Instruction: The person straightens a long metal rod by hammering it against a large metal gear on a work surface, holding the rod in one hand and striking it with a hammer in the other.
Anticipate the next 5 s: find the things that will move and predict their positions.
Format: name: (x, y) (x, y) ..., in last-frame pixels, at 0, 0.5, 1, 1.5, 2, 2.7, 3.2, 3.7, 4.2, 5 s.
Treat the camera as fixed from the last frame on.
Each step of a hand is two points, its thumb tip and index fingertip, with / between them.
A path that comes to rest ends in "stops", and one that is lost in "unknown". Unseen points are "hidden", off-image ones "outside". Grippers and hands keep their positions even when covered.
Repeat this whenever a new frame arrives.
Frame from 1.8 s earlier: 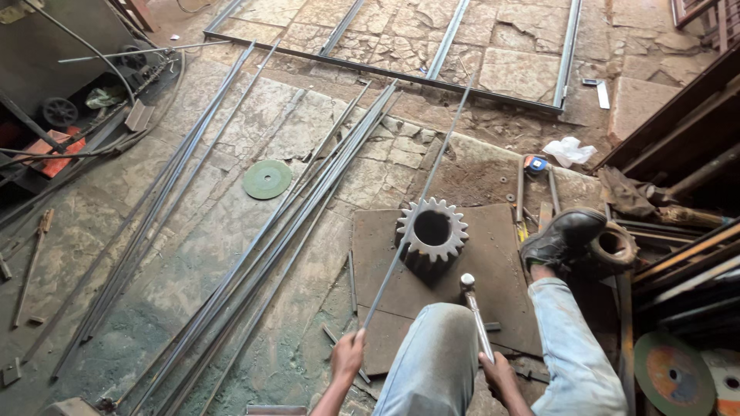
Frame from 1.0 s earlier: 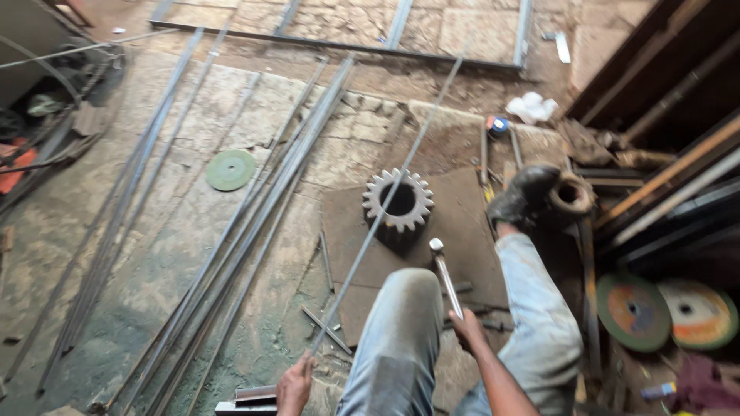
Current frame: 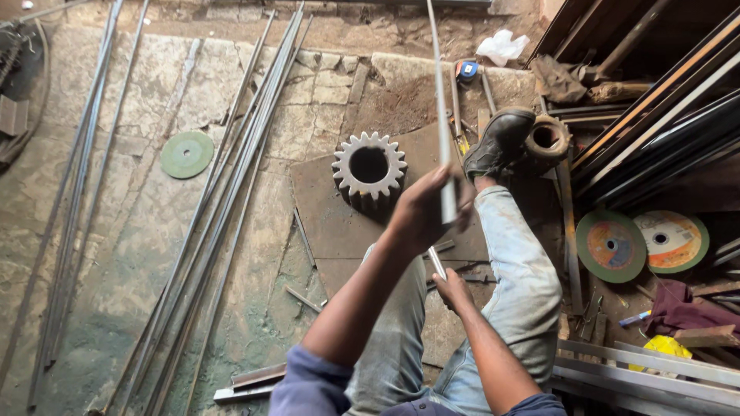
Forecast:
long thin metal rod: (441, 98) (455, 83) (392, 142) (386, 166) (384, 187) (386, 172) (378, 146) (397, 157) (455, 158) (482, 140)
metal-handled hammer: (434, 257) (431, 249) (432, 237) (441, 206) (417, 182) (421, 198) (440, 244) (440, 242) (442, 258) (446, 256)
left hand: (441, 167)/(460, 178) (461, 130)/(490, 143) (363, 242)/(366, 253) (349, 275)/(353, 288) (341, 317)/(343, 329) (338, 321)/(338, 322) (351, 270)/(348, 277) (407, 230)/(413, 240) (469, 195)/(485, 213) (488, 158)/(508, 174)
right hand: (434, 272)/(443, 276) (435, 274)/(444, 280) (440, 273)/(442, 279) (451, 244)/(445, 253) (427, 214)/(429, 221) (431, 225)/(433, 239) (430, 260)/(435, 271) (425, 262)/(433, 266) (437, 269)/(439, 271) (439, 274)/(441, 276)

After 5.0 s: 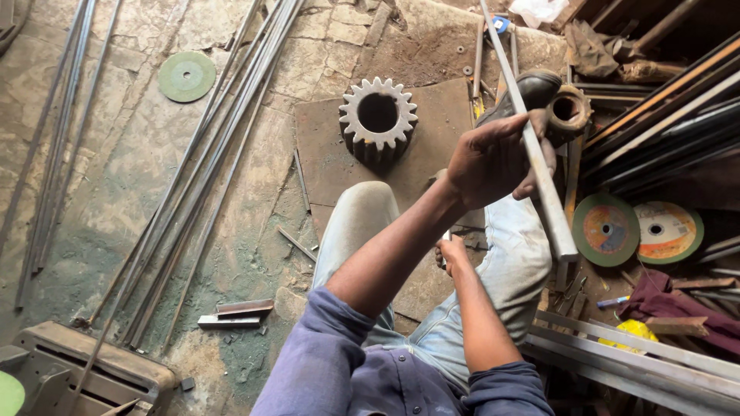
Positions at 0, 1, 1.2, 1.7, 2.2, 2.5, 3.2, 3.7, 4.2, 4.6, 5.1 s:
long thin metal rod: (515, 92) (385, 129) (398, 103) (382, 135) (344, 210) (342, 216) (355, 181) (395, 90) (450, 65) (511, 26) (494, 37)
metal-handled hammer: (444, 222) (446, 204) (445, 208) (439, 195) (430, 130) (423, 137) (435, 169) (437, 189) (440, 205) (438, 192) (437, 196)
left hand: (516, 115)/(537, 136) (315, 271)/(307, 282) (360, 178)/(351, 183) (355, 181)/(352, 180) (322, 241)/(320, 237) (314, 256)/(311, 252) (313, 245)/(310, 242) (351, 201)/(347, 189) (433, 125)/(446, 149) (513, 72)/(533, 101) (494, 89)/(520, 106)
right hand: (434, 239)/(435, 242) (436, 242)/(443, 244) (436, 246)/(442, 247) (435, 228)/(440, 237) (441, 185)/(439, 185) (440, 174)/(440, 179) (446, 199)/(452, 207) (443, 219)/(446, 228) (442, 219)/(447, 225) (444, 222)/(444, 228) (442, 220)/(444, 231)

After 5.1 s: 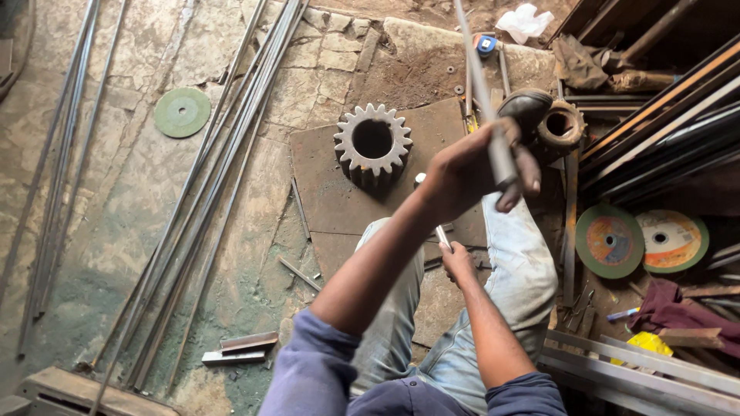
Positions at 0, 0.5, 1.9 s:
long thin metal rod: (480, 81) (384, 127) (391, 111)
metal-handled hammer: (436, 222) (436, 206) (441, 265)
left hand: (484, 131)/(511, 146) (354, 243)/(350, 244) (343, 231)/(335, 235)
right hand: (442, 243)/(445, 255) (442, 238)/(444, 253) (557, 160)/(535, 115)

